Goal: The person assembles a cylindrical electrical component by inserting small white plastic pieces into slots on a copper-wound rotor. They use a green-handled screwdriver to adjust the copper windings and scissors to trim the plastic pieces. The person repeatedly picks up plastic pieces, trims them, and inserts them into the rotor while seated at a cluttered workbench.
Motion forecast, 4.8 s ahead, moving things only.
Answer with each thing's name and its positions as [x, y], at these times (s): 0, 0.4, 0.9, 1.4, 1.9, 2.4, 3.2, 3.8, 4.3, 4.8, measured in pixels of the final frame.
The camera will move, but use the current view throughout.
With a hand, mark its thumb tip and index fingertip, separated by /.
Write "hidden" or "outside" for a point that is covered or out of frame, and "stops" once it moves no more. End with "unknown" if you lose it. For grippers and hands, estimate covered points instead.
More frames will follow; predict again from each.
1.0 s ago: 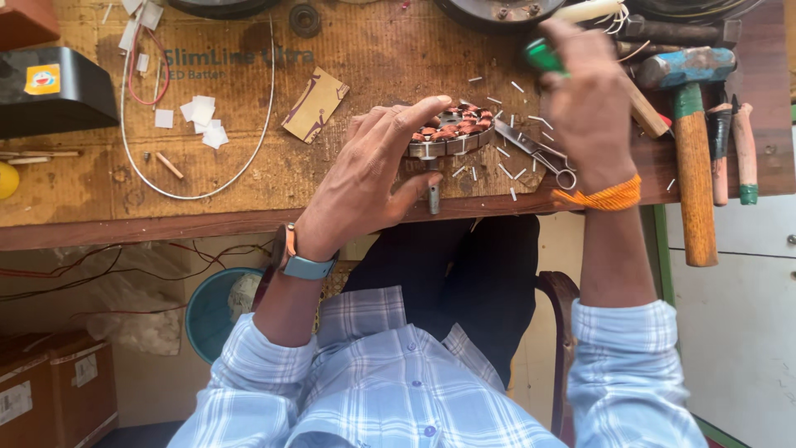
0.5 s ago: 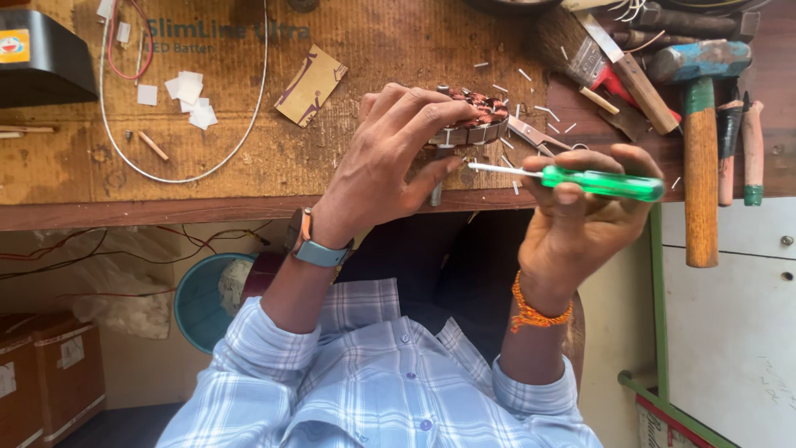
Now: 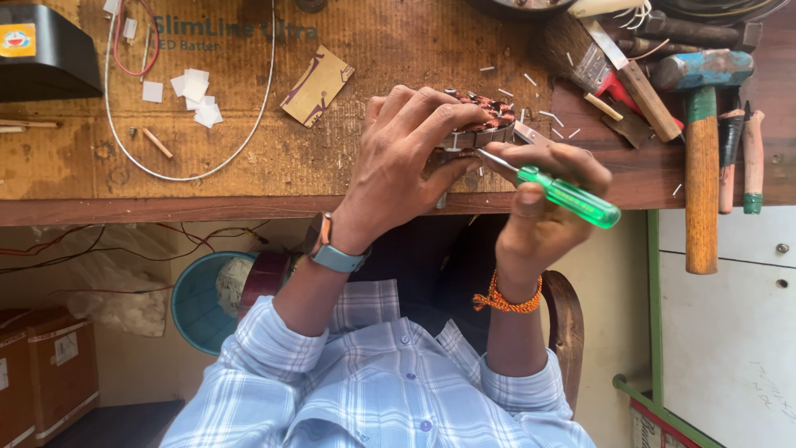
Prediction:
green-handled screwdriver: [550, 189] [540, 202] [548, 194] [559, 181] [580, 203] [591, 166] [577, 157] [570, 142] [560, 129] [605, 235]
left hand: [476, 161]/[480, 110] [473, 156]/[480, 114] [476, 158]/[486, 113] [473, 159]/[485, 111] [473, 163]/[493, 85] [477, 169]/[498, 87] [470, 174]/[494, 128] [458, 169]/[482, 126] [455, 167]/[477, 118] [450, 194]/[474, 114]
right hand: [528, 188]/[556, 152] [513, 193]/[524, 173] [514, 182]/[523, 165] [529, 177]/[535, 154] [565, 197]/[568, 175] [565, 161]/[570, 147] [562, 154]/[549, 146] [524, 134]/[528, 132] [536, 123]/[528, 120] [619, 248]/[588, 248]

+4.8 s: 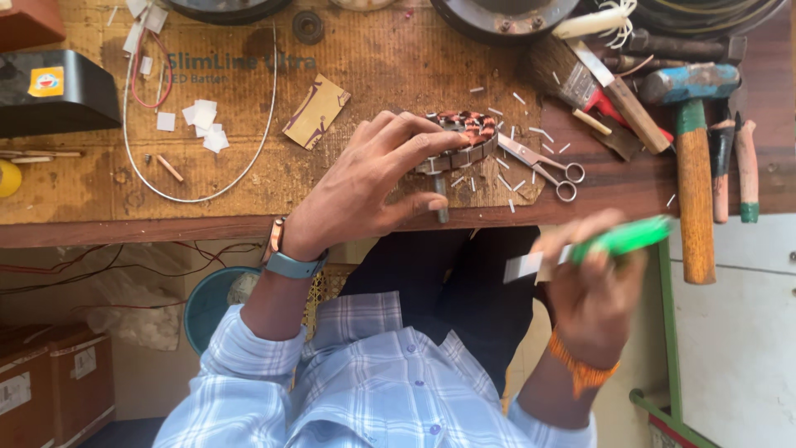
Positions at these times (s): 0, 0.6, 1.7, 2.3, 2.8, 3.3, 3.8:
green-handled screwdriver: [595, 246] outside hidden hidden hidden hidden hidden
left hand: [444, 209]/[463, 134] [434, 208]/[454, 137] [426, 198]/[469, 120] [420, 192]/[470, 122] [414, 183]/[461, 126] [413, 180]/[446, 125] [422, 176]/[455, 123]
right hand: [607, 259]/[579, 259] outside unknown

